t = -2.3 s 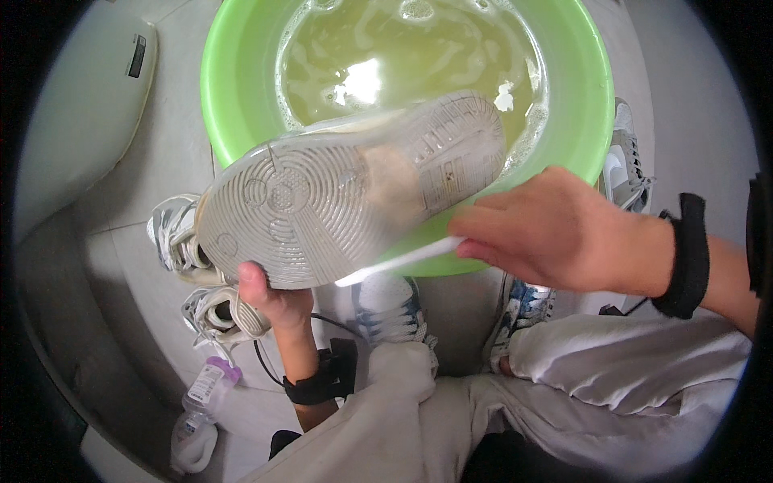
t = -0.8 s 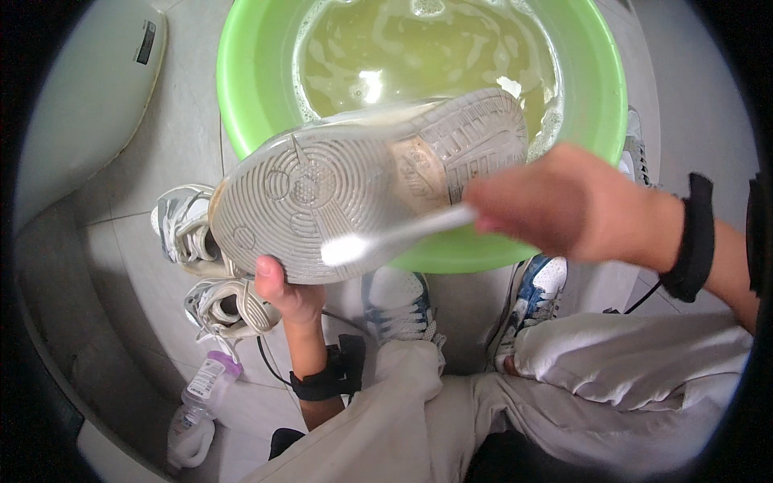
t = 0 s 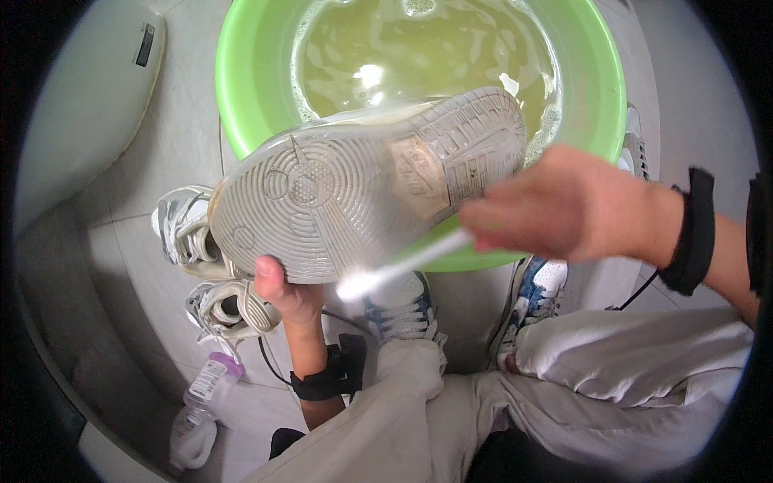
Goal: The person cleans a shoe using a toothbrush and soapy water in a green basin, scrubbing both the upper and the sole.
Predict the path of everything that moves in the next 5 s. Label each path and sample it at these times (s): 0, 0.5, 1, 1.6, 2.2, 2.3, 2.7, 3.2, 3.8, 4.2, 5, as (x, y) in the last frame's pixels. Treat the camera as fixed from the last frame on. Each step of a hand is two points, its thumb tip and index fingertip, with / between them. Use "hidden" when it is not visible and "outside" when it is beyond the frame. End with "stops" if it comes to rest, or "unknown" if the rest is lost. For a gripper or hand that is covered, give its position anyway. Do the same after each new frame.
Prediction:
white toothbrush: (429, 254) (409, 196) (407, 141) (429, 215) (438, 251) (428, 205) (429, 161) (427, 198) (419, 182) (403, 156) (387, 176)
right hand: (488, 214)/(503, 198) (475, 212)/(485, 201) (477, 192)/(481, 180) (497, 229)/(500, 217) (504, 234)/(506, 223) (501, 217)/(502, 203) (498, 190)/(503, 173) (491, 194)/(502, 182) (487, 190)/(491, 175) (469, 172)/(479, 158) (455, 179)/(471, 160)

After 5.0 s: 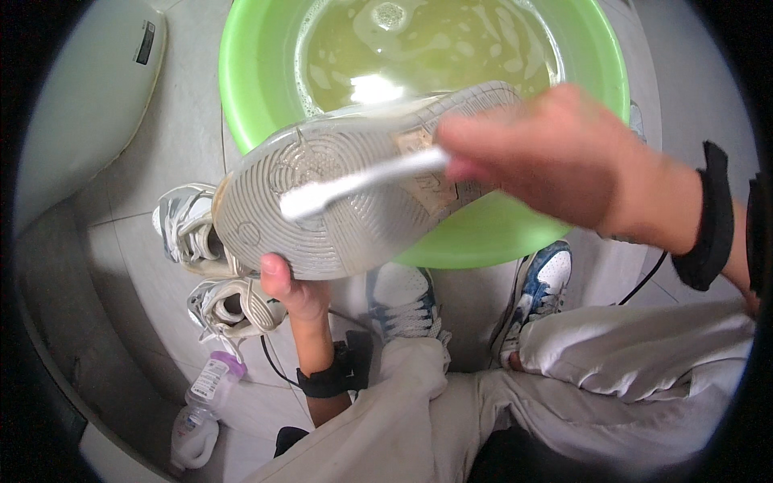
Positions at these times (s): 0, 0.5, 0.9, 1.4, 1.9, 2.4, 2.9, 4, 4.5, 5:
white toothbrush: (393, 170) (449, 217) (455, 153) (453, 225) (457, 146) (449, 138) (447, 197) (423, 184) (428, 248) (449, 214)
right hand: (461, 172)/(476, 154) (508, 188)/(511, 177) (517, 198)/(513, 188) (514, 213)/(517, 208) (509, 171)/(524, 173) (513, 173)/(524, 167) (511, 203)/(522, 193) (491, 214)/(499, 206) (488, 229)/(502, 219) (505, 223)/(508, 204)

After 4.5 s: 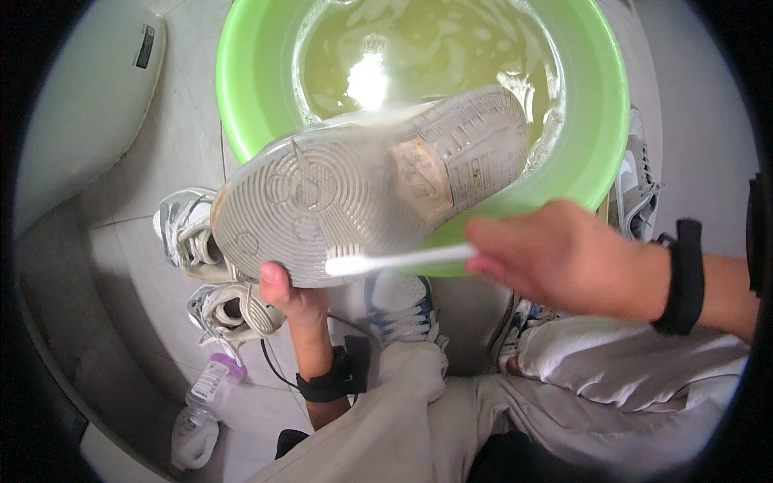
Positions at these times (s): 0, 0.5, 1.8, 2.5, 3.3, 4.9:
white toothbrush: (425, 256) (447, 222) (476, 130) (479, 109) (445, 233) (446, 143)
right hand: (486, 238)/(500, 228) (503, 231)/(507, 212) (520, 172)/(521, 167) (520, 144)/(519, 146) (505, 211)/(514, 198) (510, 160)/(525, 157)

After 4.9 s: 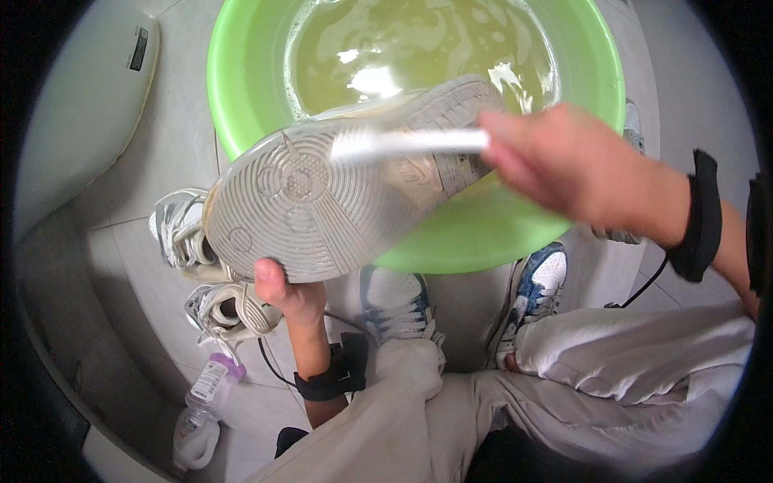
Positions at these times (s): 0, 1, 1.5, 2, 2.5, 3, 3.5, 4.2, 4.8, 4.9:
gray sneaker: (351, 185) (354, 186) (353, 183) (352, 181) (338, 175) (499, 44) (441, 85) (429, 119) stops
white toothbrush: (435, 141) (451, 87) (427, 150) (485, 68) (530, 34) (636, 57) (625, 193) (698, 208) (696, 102) (674, 79)
gray sneaker: (629, 157) (629, 157) (629, 157) (629, 157) (629, 157) (629, 157) (629, 157) (706, 206) (633, 47) (588, 44)
right hand: (500, 156)/(515, 153) (495, 134)/(510, 136) (481, 163)/(502, 158) (510, 103)/(527, 113) (546, 65)/(550, 80) (639, 88)/(625, 102) (622, 211)/(623, 216) (682, 221)/(685, 219) (686, 59)/(643, 48) (652, 31)/(614, 30)

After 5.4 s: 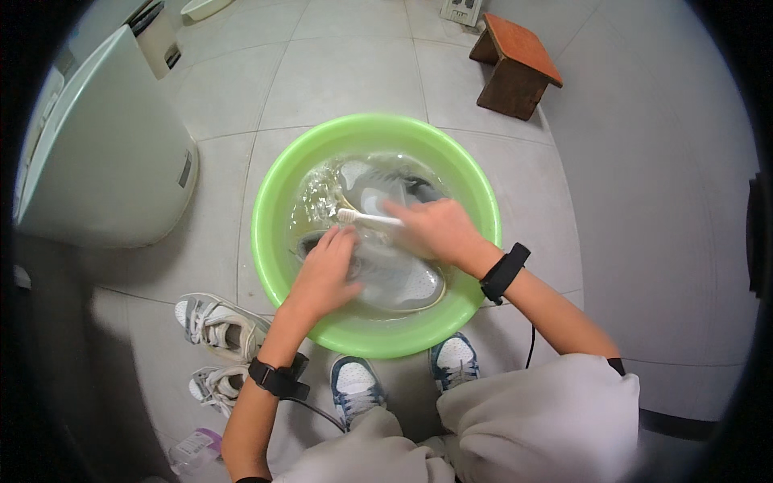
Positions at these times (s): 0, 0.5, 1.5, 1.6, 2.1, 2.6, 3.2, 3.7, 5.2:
gray sneaker: (374, 272) (375, 268) (357, 207) stops
white toothbrush: (393, 222) (427, 180) (444, 227) (454, 237) (468, 245) (470, 252) (485, 243) (402, 201) (386, 339)
gray sneaker: (393, 193) (403, 204) (347, 235) (362, 244) (402, 254) (403, 259) (410, 267) (352, 228) (369, 301)
left hand: (356, 285)/(354, 243) (361, 273)/(352, 235) (345, 251)/(314, 211) (359, 267)/(326, 216) (385, 279)/(378, 211) (397, 270)/(397, 216) (405, 276)/(410, 225) (374, 268)/(334, 230) (301, 285)/(314, 285)
right hand: (399, 230)/(390, 207) (431, 196)/(419, 169) (438, 257)/(441, 239) (452, 271)/(462, 245) (478, 279)/(470, 251) (478, 297)/(468, 261) (493, 277)/(489, 249) (385, 276)/(419, 202) (427, 337)/(415, 325)

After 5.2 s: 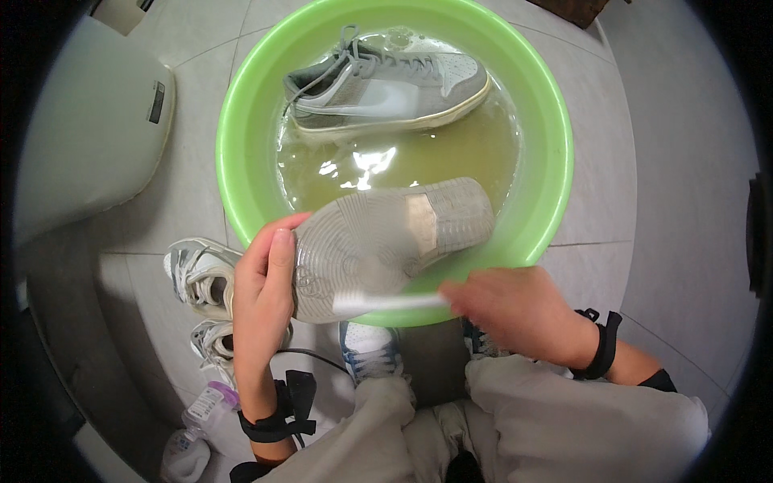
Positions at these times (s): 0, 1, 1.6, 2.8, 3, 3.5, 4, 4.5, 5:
white toothbrush: (411, 301) (426, 238) (418, 261) (411, 296) (408, 294) (408, 269) (403, 304) (409, 242) (404, 256)
left hand: (287, 229)/(309, 222) (303, 261)/(301, 222) (305, 270)/(301, 223) (307, 271)/(305, 225) (307, 270)/(305, 224) (343, 334)/(306, 227) (351, 336)/(308, 227) stops
right hand: (467, 300)/(454, 285) (470, 246)/(451, 233) (456, 249)/(450, 242) (452, 279)/(444, 264) (451, 281)/(441, 266) (452, 274)/(441, 260) (444, 294)/(438, 283) (450, 269)/(443, 248) (451, 272)/(442, 250)

